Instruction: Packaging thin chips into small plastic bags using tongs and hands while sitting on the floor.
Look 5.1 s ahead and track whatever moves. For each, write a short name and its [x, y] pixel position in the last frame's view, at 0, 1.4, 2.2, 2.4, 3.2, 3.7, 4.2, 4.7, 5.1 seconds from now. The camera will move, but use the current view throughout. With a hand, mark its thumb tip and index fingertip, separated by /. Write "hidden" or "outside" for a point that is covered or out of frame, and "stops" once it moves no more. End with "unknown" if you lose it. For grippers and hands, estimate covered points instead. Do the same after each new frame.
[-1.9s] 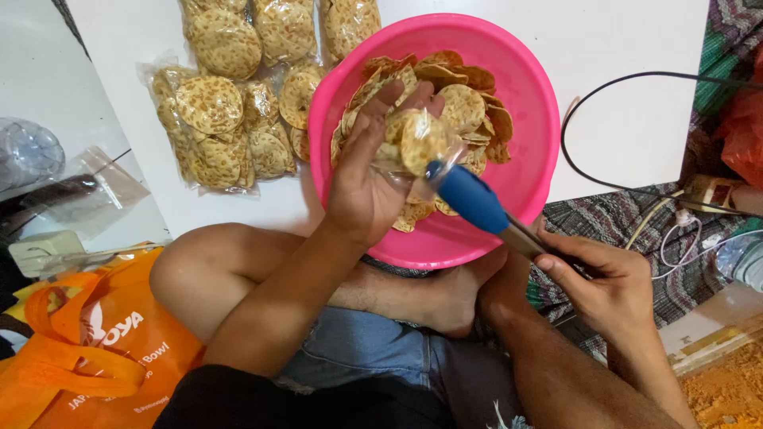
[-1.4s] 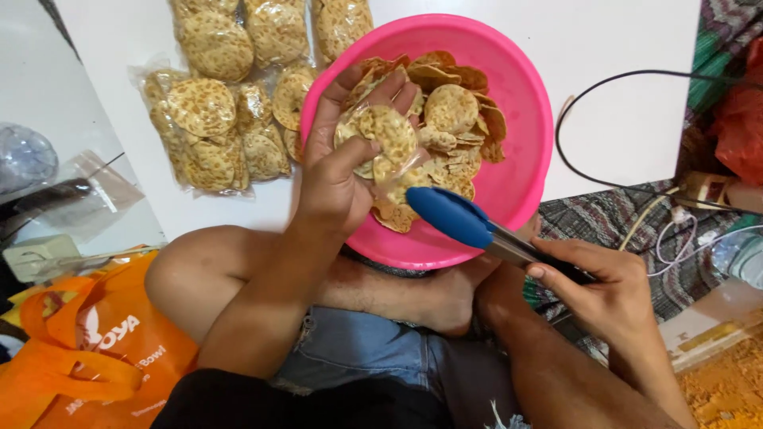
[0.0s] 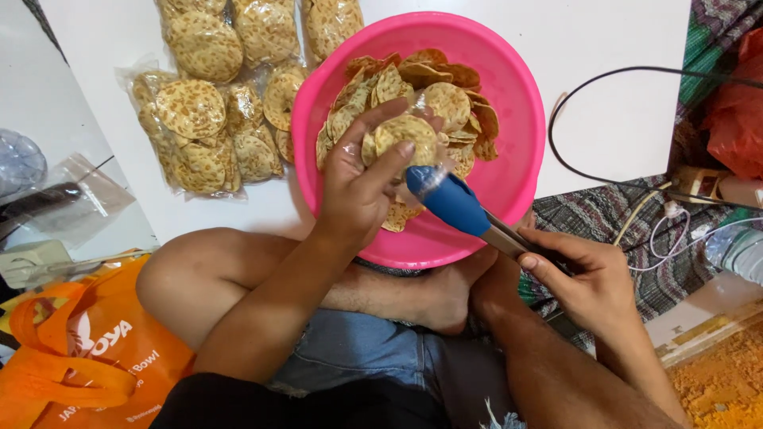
blue-tipped metal tongs: [503, 237] [507, 226] [557, 239] [537, 233] [544, 228] [538, 223] [538, 242] [512, 229] [557, 234]
small clear plastic bag of chips: [401, 145] [398, 133] [340, 102] [334, 105] [335, 106] [342, 109] [368, 119] [387, 128] [386, 132]
thin round chip: hidden hidden [411, 187] [411, 187] [411, 187] [409, 196] [419, 174] [405, 137] hidden
left hand: [407, 151]/[403, 104] [402, 150]/[400, 95] [349, 130]/[327, 41] [345, 131]/[320, 42] [287, 94]/[310, 39] [298, 95]/[316, 41] [339, 110]/[349, 58] [401, 152]/[374, 83] [397, 158]/[383, 89]
right hand: [526, 263]/[526, 230] [530, 255]/[536, 226] [570, 271]/[597, 219] [535, 258]/[558, 217] [566, 248]/[579, 220] [552, 248]/[563, 215] [564, 274]/[569, 237] [531, 257]/[534, 232] [579, 270]/[587, 227]

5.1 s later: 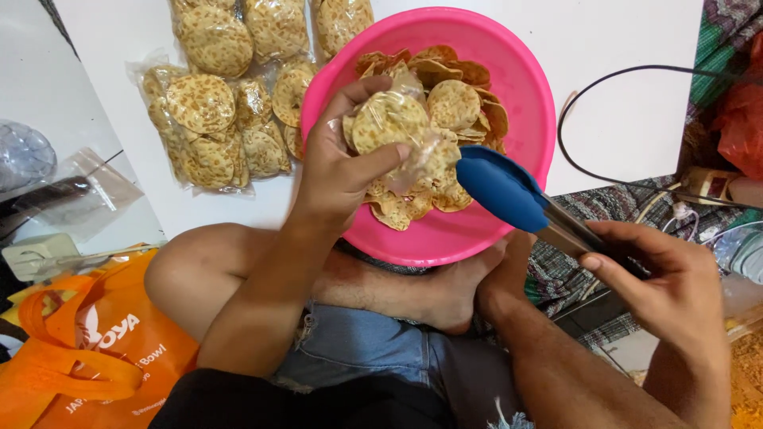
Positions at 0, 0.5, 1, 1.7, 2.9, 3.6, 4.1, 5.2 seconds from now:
blue-tipped metal tongs: [563, 231] [527, 229] [520, 230] [510, 236] [552, 240] [543, 207] [504, 157] [583, 192]
small clear plastic bag of chips: [390, 127] [387, 116] [382, 121] [400, 139] [318, 114] [301, 94] [295, 95] [307, 96]
left hand: [401, 154]/[387, 85] [367, 120]/[360, 77] [397, 139]/[344, 71] [428, 169]/[385, 84] [283, 114]/[299, 41] [249, 81]/[274, 27] [242, 82]/[269, 26] [255, 85]/[284, 27]
right hand: [585, 267]/[594, 225] [551, 257]/[548, 234] [541, 257]/[539, 236] [534, 260]/[527, 241] [543, 269]/[573, 225] [528, 222]/[550, 185] [477, 186]/[472, 119] [592, 204]/[626, 178]

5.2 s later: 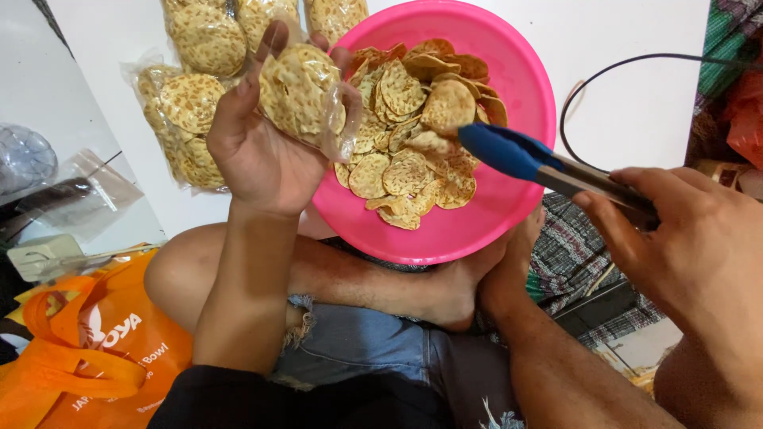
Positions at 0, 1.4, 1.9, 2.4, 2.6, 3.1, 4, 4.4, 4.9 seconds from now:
blue-tipped metal tongs: [584, 188] [549, 207] [522, 229] [503, 217] [533, 204] [497, 198] [507, 178] [524, 189] [536, 190]
thin round chip: hidden hidden [359, 174] [359, 174] [359, 174] [359, 174] [359, 174] [364, 196] [364, 176]
left hand: [253, 85]/[281, 27] [236, 87]/[261, 24] [238, 84]/[264, 25] [252, 91]/[278, 30] [251, 86]/[277, 28] [259, 93]/[283, 31] [255, 91]/[280, 33] [261, 91]/[284, 33] [250, 91]/[278, 32]
right hand: [593, 200]/[628, 173] [574, 230]/[580, 193] [538, 234]/[548, 245] [509, 223]/[520, 218] [530, 230]/[552, 176] [506, 197]/[542, 235] [490, 207]/[500, 137] [540, 215]/[537, 173] [553, 213]/[562, 175]

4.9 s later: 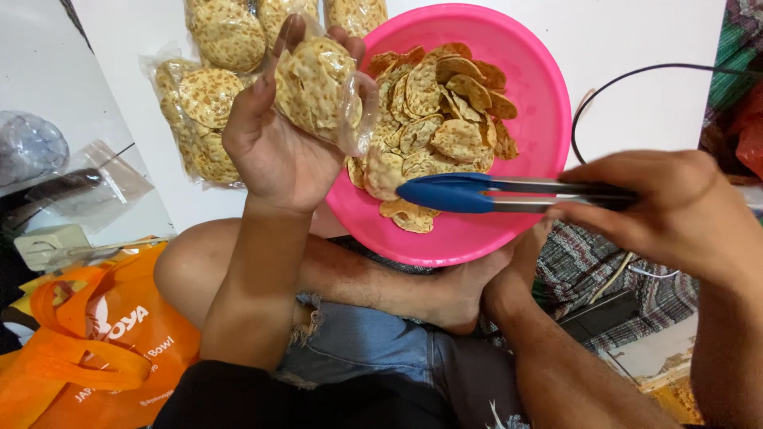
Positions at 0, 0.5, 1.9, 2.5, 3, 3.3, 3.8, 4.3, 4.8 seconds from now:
blue-tipped metal tongs: [548, 195] [573, 238] [541, 233] [542, 232] [540, 234] [535, 236] [530, 233] [518, 236] [520, 236]
small clear plastic bag of chips: [322, 89] [377, 122] [402, 127] [408, 131] [409, 137] [411, 139] [412, 129] [410, 130] [415, 141]
thin round chip: [383, 174] [433, 169] [413, 147] [417, 153] [419, 157] [420, 160] [425, 144] hidden hidden
left hand: [269, 82]/[301, 24] [342, 101]/[376, 52] [380, 129]/[393, 64] [387, 118]/[408, 69] [394, 122]/[420, 74] [396, 117]/[418, 74] [393, 115]/[400, 63] [401, 124]/[393, 57] [374, 112]/[399, 61]
right hand: [564, 219]/[574, 181] [575, 262]/[586, 221] [546, 255]/[555, 221] [547, 253]/[556, 222] [549, 255]/[554, 223] [548, 258]/[552, 224] [537, 252]/[544, 225] [531, 254]/[530, 233] [532, 254]/[531, 232]

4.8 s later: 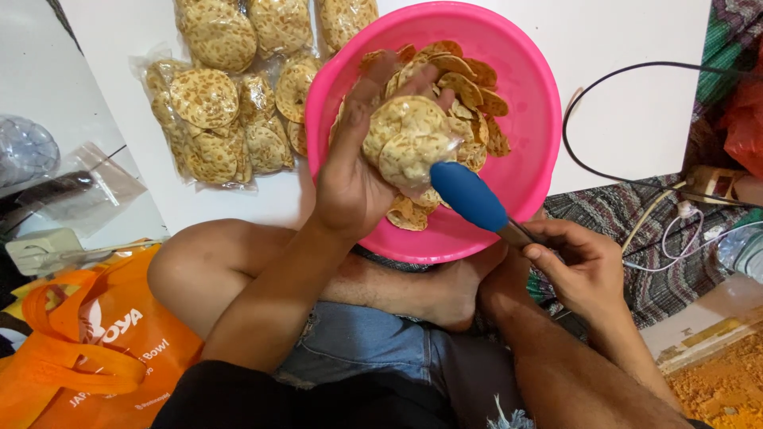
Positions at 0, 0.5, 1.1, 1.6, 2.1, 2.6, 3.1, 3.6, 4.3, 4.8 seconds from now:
blue-tipped metal tongs: [516, 235] [520, 233] [514, 217] [518, 203] [515, 203] [517, 203] [517, 203] [504, 222] [568, 229] [545, 241]
small clear plastic bag of chips: [409, 141] [415, 137] [410, 126] [411, 111] [407, 103] [408, 105] [411, 108] [398, 132] [343, 95] [333, 89]
left hand: [366, 112]/[392, 59] [424, 159]/[376, 49] [443, 161]/[431, 152] [420, 147]/[406, 139] [415, 143]/[406, 143] [405, 145]/[401, 146] [436, 155]/[435, 154] [382, 134]/[389, 79] [275, 100]/[321, 39] [300, 79]/[320, 22]
right hand: [528, 253]/[527, 230] [531, 252]/[531, 228] [529, 240]/[537, 217] [539, 227]/[545, 207] [535, 227]/[543, 209] [537, 227]/[548, 205] [538, 228]/[545, 206] [525, 243]/[519, 228] [593, 242]/[553, 232] [544, 271]/[552, 227]

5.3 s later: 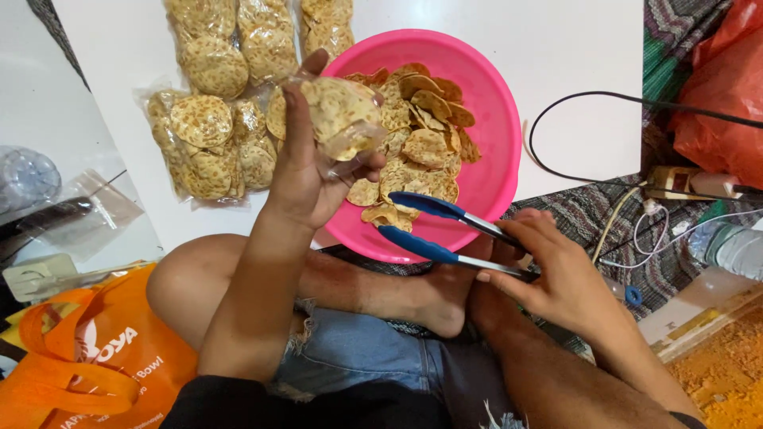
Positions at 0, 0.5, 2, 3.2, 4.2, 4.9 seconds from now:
blue-tipped metal tongs: [495, 249] [608, 175] [516, 81] [445, 117] [452, 103] [451, 103]
small clear plastic bag of chips: [331, 117] [375, 123] [410, 137] [403, 130] [402, 134] [402, 142]
left hand: [286, 98]/[322, 53] [349, 107]/[378, 71] [369, 137]/[319, 80] [400, 159]/[398, 152] [381, 150]/[375, 145] [401, 167]/[385, 143]
right hand: [487, 279]/[498, 229] [541, 215]/[554, 201] [446, 135]/[463, 128] [412, 179]/[421, 165] [420, 161]/[444, 152] [429, 155]/[430, 154]

